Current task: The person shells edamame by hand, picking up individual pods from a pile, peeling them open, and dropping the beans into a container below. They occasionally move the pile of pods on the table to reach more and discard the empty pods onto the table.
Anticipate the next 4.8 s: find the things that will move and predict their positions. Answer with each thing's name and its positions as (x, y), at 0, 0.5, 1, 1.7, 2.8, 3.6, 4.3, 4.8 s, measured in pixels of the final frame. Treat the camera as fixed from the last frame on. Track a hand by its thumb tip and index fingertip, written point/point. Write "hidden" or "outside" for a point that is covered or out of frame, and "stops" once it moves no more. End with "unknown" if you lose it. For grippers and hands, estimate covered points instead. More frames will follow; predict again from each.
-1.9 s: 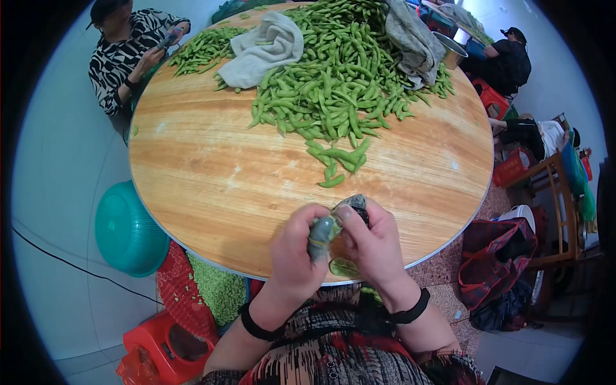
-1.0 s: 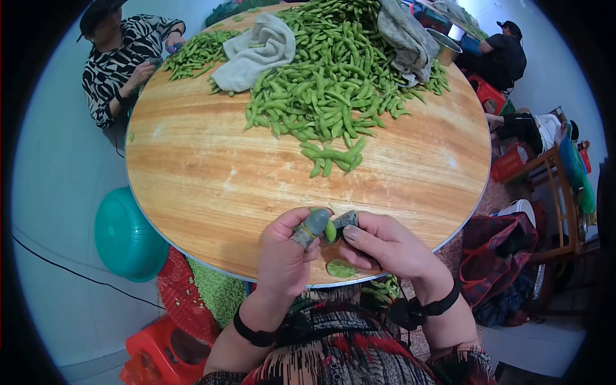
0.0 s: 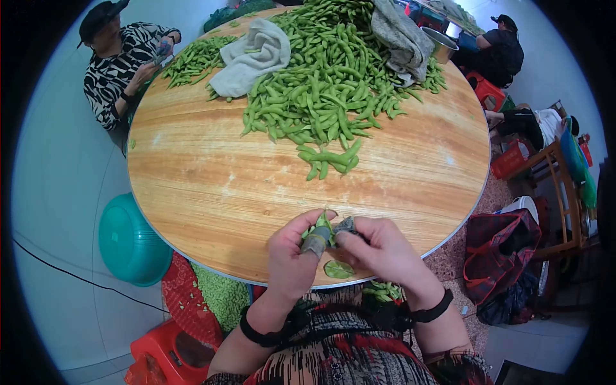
green edamame pod: (325, 225) (340, 231) hidden hidden hidden hidden hidden hidden
green edamame pod: hidden hidden hidden (334, 207) (324, 246) (319, 234) (310, 220) hidden
left hand: (324, 240)/(326, 213) (330, 249)/(332, 226) (291, 214)/(292, 209) (322, 269)/(328, 253) (311, 242)/(322, 232) (335, 241)/(336, 238) (309, 243)/(317, 210) (282, 244)/(290, 227)
right hand: (343, 234)/(347, 244) (340, 221)/(347, 227) (356, 174)/(362, 165) (334, 242)/(333, 250) (333, 243)/(336, 261) (337, 246)/(342, 262) (346, 212)/(360, 208) (342, 230)/(353, 228)

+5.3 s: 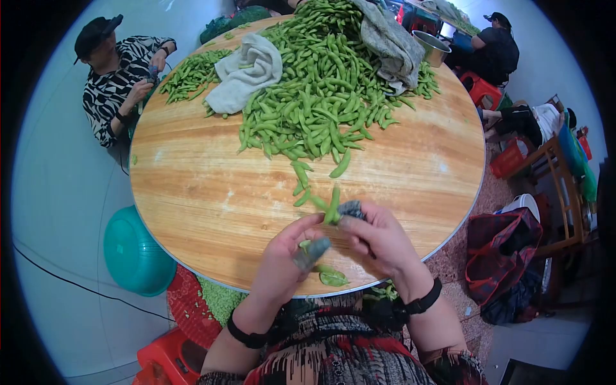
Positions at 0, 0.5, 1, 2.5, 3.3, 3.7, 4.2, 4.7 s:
green edamame pod: (333, 206) (310, 224) (313, 227) hidden hidden hidden hidden hidden
green edamame pod: hidden hidden hidden (298, 235) (281, 237) hidden hidden hidden
green edamame pod: hidden (300, 175) (300, 175) (300, 175) (300, 175) (309, 198) (313, 254) (309, 252)
left hand: (323, 236)/(324, 221) (317, 228)/(320, 228) (328, 247)/(319, 221) (303, 253)/(301, 244) (280, 254)/(285, 236) (306, 257)/(306, 232) (304, 242)/(306, 239) (326, 262)/(322, 250)
right hand: (343, 217)/(338, 221) (338, 242)/(332, 255) (337, 241)/(335, 251) (319, 259)/(319, 276) (299, 231)/(317, 240) (319, 201)/(335, 202) (327, 257)/(328, 276) (324, 262)/(327, 274)

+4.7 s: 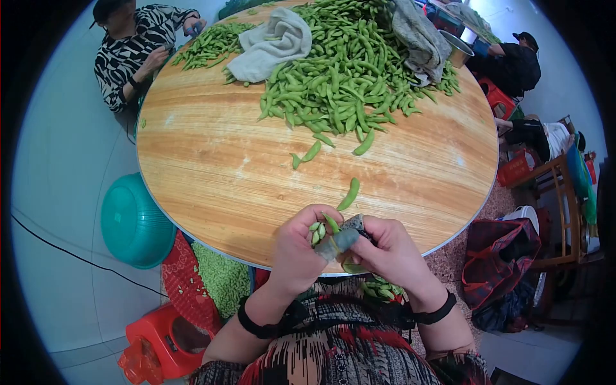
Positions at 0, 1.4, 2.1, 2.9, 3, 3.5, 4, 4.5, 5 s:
curved green edamame pod: (350, 195) (350, 195) (350, 195) (350, 195) (350, 195) (350, 195) (344, 197) (342, 232) (354, 241)
green edamame pod: (312, 152) (313, 202) (339, 237) (332, 218) (339, 221) (340, 239) hidden hidden hidden
left hand: (350, 236)/(346, 223) (305, 203)/(314, 190) (332, 226)/(329, 218) (334, 234)/(338, 197) (337, 239)/(347, 198) (327, 244)/(328, 220) (192, 268)/(189, 264) (330, 225)/(337, 213) (347, 226)/(349, 226)
right hand: (347, 236)/(349, 250) (325, 208)/(331, 205) (356, 238)/(359, 261) (350, 234)/(350, 241) (362, 212)/(361, 215) (351, 217)/(346, 227) (360, 199)/(361, 186) (350, 236)/(347, 247) (362, 236)/(361, 254)

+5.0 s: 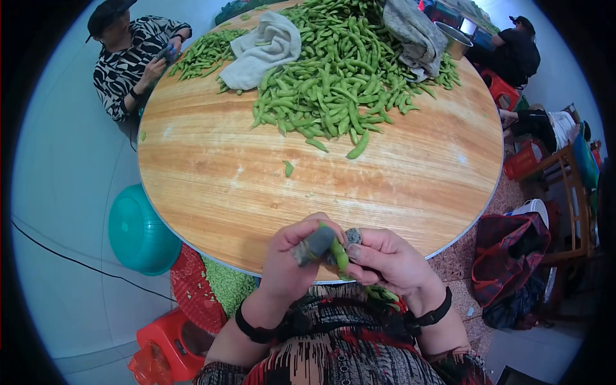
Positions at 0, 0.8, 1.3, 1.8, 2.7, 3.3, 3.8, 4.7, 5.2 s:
curved green edamame pod: (339, 253) (316, 200) (308, 223) (352, 256) hidden hidden hidden hidden hidden
slim green edamame pod: (317, 144) (317, 144) (309, 163) (326, 200) (325, 233) (329, 257) (330, 235) hidden hidden
plump green edamame pod: (359, 146) (359, 146) (359, 146) (359, 146) (359, 146) (359, 146) (359, 146) (359, 146) (348, 193)
left hand: (332, 236)/(336, 237) (317, 205)/(325, 195) (306, 223)/(312, 201) (317, 243)/(320, 220) (318, 228)/(322, 219) (325, 250)/(327, 246) (330, 249)/(337, 224) (264, 205)/(269, 199) (328, 234)/(332, 201)
right hand: (351, 246)/(349, 264) (321, 231)/(329, 226) (322, 168)/(329, 159) (350, 228)/(354, 229) (344, 234)/(342, 255) (345, 248)/(337, 258) (346, 240)/(348, 253) (335, 263)/(331, 251) (357, 194)/(363, 195)

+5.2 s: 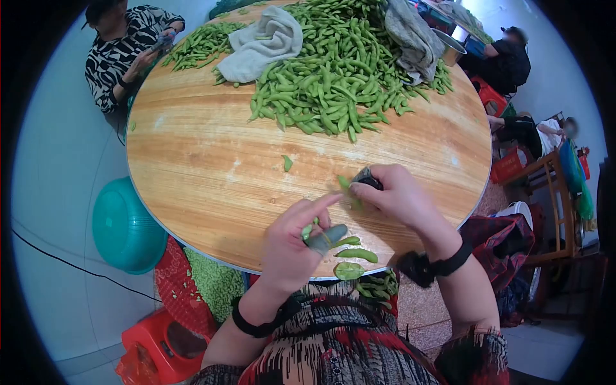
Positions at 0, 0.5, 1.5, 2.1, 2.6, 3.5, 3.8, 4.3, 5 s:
plump green edamame pod: (348, 190) (336, 227) (322, 187) (326, 178) (334, 193) (346, 249) (340, 236) (346, 222) hidden
small bunch of edamame pods: hidden hidden hidden hidden hidden hidden (358, 121) (352, 134) (324, 194)
left hand: (332, 229)/(337, 195) (322, 215)/(333, 211) (334, 201)/(326, 178) (315, 195)/(317, 178) (327, 204)/(330, 191) (332, 224)/(343, 213) (337, 222)/(341, 210) (327, 215)/(345, 199) (344, 240)/(351, 218)
right hand: (358, 190)/(363, 192) (358, 225)/(352, 244) (345, 200)/(352, 207) (339, 205)/(351, 211) (349, 204)/(359, 207) (357, 234)/(365, 254) (350, 225)/(355, 237) (364, 136)/(372, 131) (375, 204)/(375, 207)

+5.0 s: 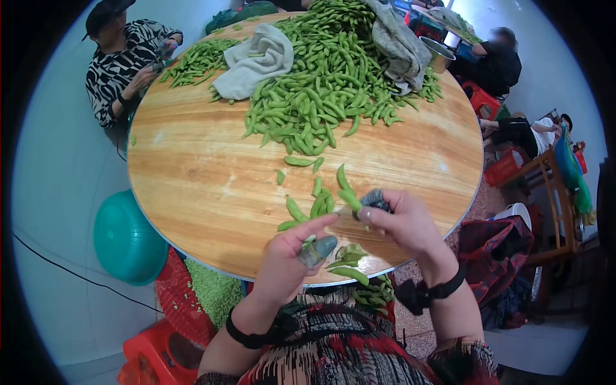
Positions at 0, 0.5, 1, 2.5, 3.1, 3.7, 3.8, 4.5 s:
green edamame pod: (350, 201) (338, 244) (325, 228) (337, 233) (355, 256) hidden hidden hidden
left hand: (333, 248)/(340, 227) (332, 232)/(336, 229) (341, 240)/(339, 230) (316, 240)/(317, 210) (325, 245)/(328, 230) (223, 225)/(231, 236) (234, 227)/(246, 234) (182, 267)/(168, 252)
right hand: (361, 212)/(363, 216) (356, 246)/(353, 263) (350, 242)/(349, 249) (346, 227)/(350, 225) (361, 226)/(366, 220) (323, 230)/(328, 216) (311, 242)/(321, 235) (322, 233)/(337, 232)

